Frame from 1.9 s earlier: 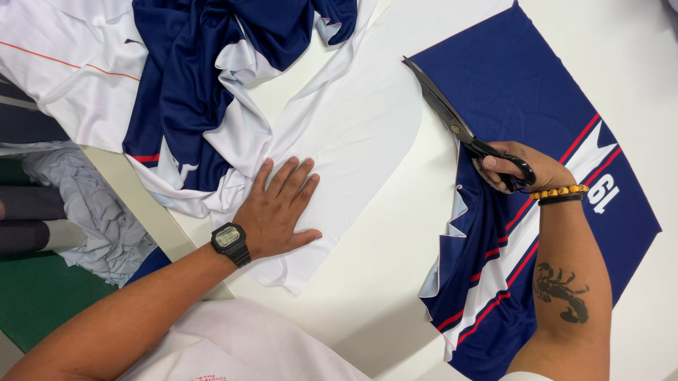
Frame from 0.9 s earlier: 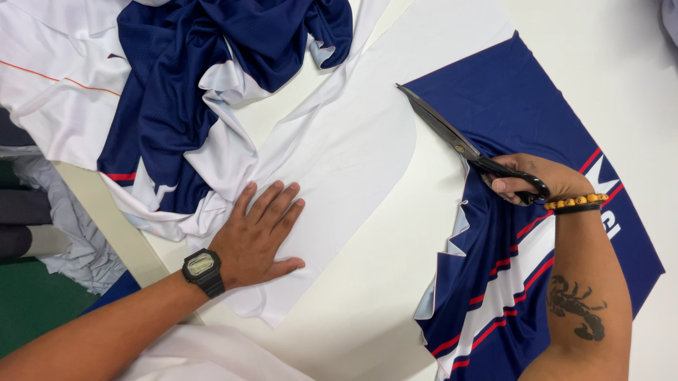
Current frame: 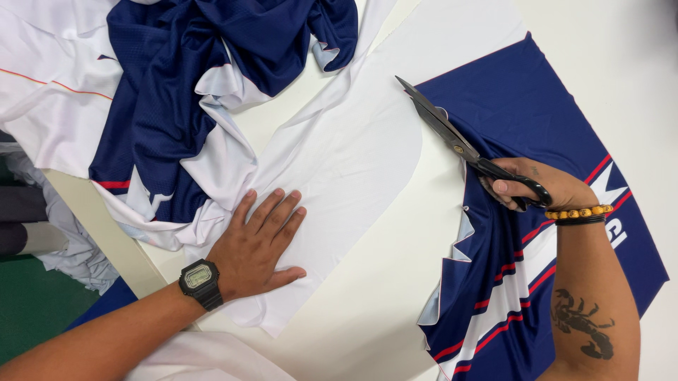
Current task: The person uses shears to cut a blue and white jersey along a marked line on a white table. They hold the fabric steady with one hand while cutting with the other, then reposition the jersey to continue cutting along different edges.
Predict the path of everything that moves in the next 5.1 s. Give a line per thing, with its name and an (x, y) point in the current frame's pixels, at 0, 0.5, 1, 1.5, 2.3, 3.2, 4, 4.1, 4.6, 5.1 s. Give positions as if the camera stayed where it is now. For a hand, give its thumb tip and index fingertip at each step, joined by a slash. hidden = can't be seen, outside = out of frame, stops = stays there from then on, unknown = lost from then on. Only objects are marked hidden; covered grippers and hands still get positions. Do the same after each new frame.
black-handled shears: (464, 150) (461, 148) (465, 146) (495, 205) (483, 305) outside (259, 356) (263, 356) (253, 335) (255, 331)
navy jersey panel with number 19: (527, 217) (527, 217) (527, 217) (527, 217) (541, 274) (489, 343) (403, 319) stops
white fabric offcut: (339, 169) (337, 171) (335, 173) (312, 141) (262, 53) (262, 222) (243, 207) (246, 203) (234, 194) (236, 193)
left hand: (303, 272)/(300, 210) (303, 273)/(300, 211) (305, 277)/(299, 214) (308, 278)/(311, 252) (289, 127)/(304, 94) (275, 234)/(284, 186) (241, 270)/(265, 240) (238, 265)/(259, 233) (238, 258)/(243, 237) (236, 260)/(241, 239)
right hand: (493, 186)/(498, 194) (491, 185)/(494, 190) (490, 181)/(501, 188) (470, 256)/(496, 245) (437, 330)/(475, 337) outside outside outside (221, 378)/(225, 373) (226, 380)/(231, 373)

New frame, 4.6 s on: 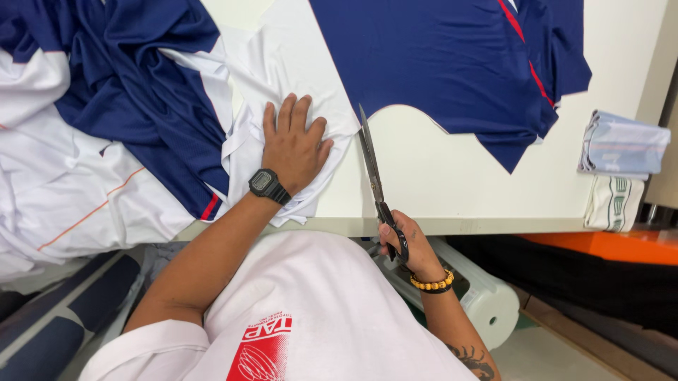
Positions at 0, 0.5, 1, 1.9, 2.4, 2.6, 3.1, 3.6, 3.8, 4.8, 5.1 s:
black-handled shears: (378, 190) (377, 185) (377, 183) (375, 173) (372, 167) (371, 165) (366, 151) (363, 147) (360, 147) (350, 128) (344, 115)
white fabric offcut: (291, 101) (292, 97) (288, 100) (285, 101) (282, 99) (282, 101) (278, 103) (277, 103) (277, 103) (275, 102) (287, 125)
left hand: (327, 144)/(319, 127) (327, 145)/(319, 127) (325, 146)/(315, 128) (325, 148)/(313, 132) (324, 150)/(312, 133) (325, 150)/(313, 133) (324, 153)/(312, 134) (324, 154)/(312, 135) (324, 154)/(311, 135) (321, 155)/(308, 136) (315, 103)/(293, 77)
right hand: (380, 223)/(381, 231) (384, 218)/(385, 227) (383, 216)/(389, 227) (387, 205)/(387, 216) (380, 195)/(385, 208) (377, 196)/(385, 208) (379, 179)/(381, 193) (371, 176)/(379, 190) (369, 177)/(376, 191) (354, 157)/(364, 172) (361, 142)/(362, 163)

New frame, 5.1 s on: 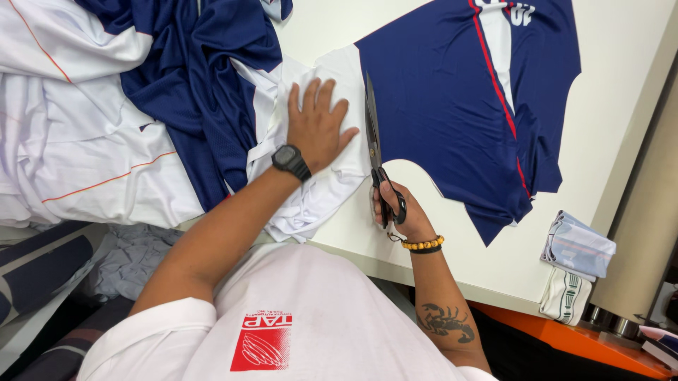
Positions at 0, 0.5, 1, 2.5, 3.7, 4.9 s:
black-handled shears: (375, 155) (378, 140) (377, 140) (368, 121) (415, 85) (425, 87)
white fabric offcut: (323, 148) (330, 153) (329, 152) (322, 154) (333, 135) (322, 142)
left hand: (353, 137)/(343, 111) (348, 125)/(337, 98) (347, 125)/(335, 99) (344, 126)/(331, 98) (345, 119)/(335, 88) (355, 136)/(332, 101)
right hand: (385, 181)/(377, 200) (388, 163)/(381, 184) (383, 163)/(381, 184) (374, 142)/(372, 164) (434, 102)/(440, 121) (468, 104)/(450, 124)

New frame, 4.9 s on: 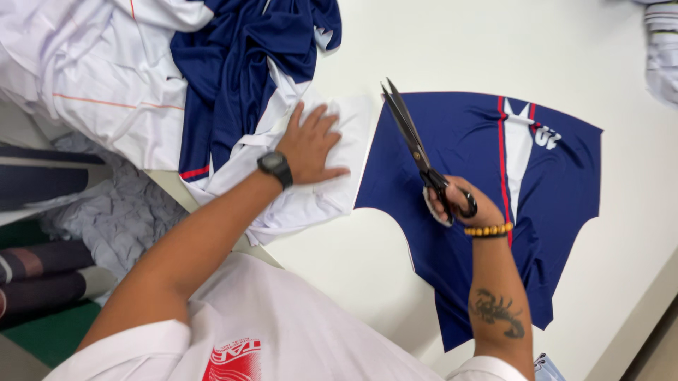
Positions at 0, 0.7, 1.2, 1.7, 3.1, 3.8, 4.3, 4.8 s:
black-handled shears: (421, 159) (507, 229) (433, 252) (497, 294) (450, 252) outside hidden hidden
navy jersey panel with number 19: (493, 190) (493, 190) (500, 180) (369, 60) outside stops
navy and white jersey panel with boat logo: (238, 79) (238, 79) (238, 79) (238, 79) (366, 136) (375, 191) (415, 180) (527, 71)
left hand: (345, 179)/(335, 142) (231, 240)/(239, 226) (426, 235)/(458, 193) outside (318, 169)/(333, 152) (253, 181)/(270, 168) (362, 49)/(378, 45) outside
right hand: (453, 188)/(435, 200) (468, 244)/(493, 252) (397, 291)/(404, 270) (457, 280)/(455, 285) (420, 265)/(438, 271) outside unknown

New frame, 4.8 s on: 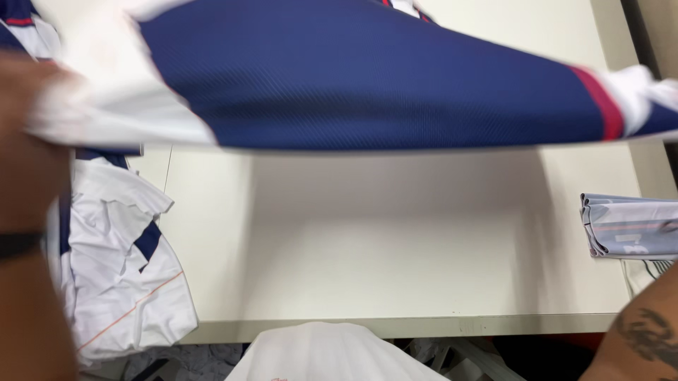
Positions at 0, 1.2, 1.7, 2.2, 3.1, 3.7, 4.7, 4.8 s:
black-handled shears: hidden (443, 247) outside (399, 357) (401, 349) (400, 346) (404, 338) (404, 337)
navy and white jersey panel with boat logo: (350, 85) (428, 274) stops
left hand: (133, 114)/(151, 91) (311, 342)/(318, 302) (356, 341)/(368, 304) (358, 335)/(369, 302) (357, 334)/(368, 301) stops
right hand: outside/(676, 152) (424, 280)/(446, 270) outside outside outside outside (405, 369)/(397, 379) (405, 369)/(397, 380)

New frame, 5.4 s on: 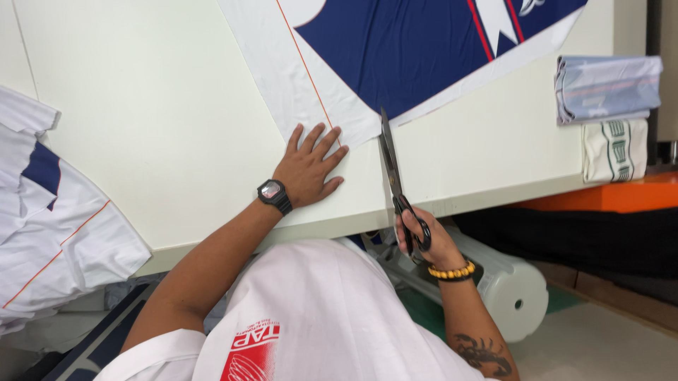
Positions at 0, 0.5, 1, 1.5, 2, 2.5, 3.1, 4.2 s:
black-handled shears: (394, 182) (398, 177) (399, 160) (397, 156) (396, 156) (388, 151) (375, 143) (368, 139)
navy and white jersey panel with boat logo: (408, 51) (398, 40) (391, 46) (388, 44) (386, 44) (380, 42) (373, 39) (370, 31)
left hand: (342, 180)/(345, 148) (342, 139)/(336, 137) stops
right hand: (405, 211)/(396, 225) (418, 203)/(422, 215) (420, 182)/(428, 193) (417, 182)/(428, 190) (413, 183)/(427, 189) (409, 174)/(420, 185) (400, 162)/(404, 177) (387, 158)/(399, 174)

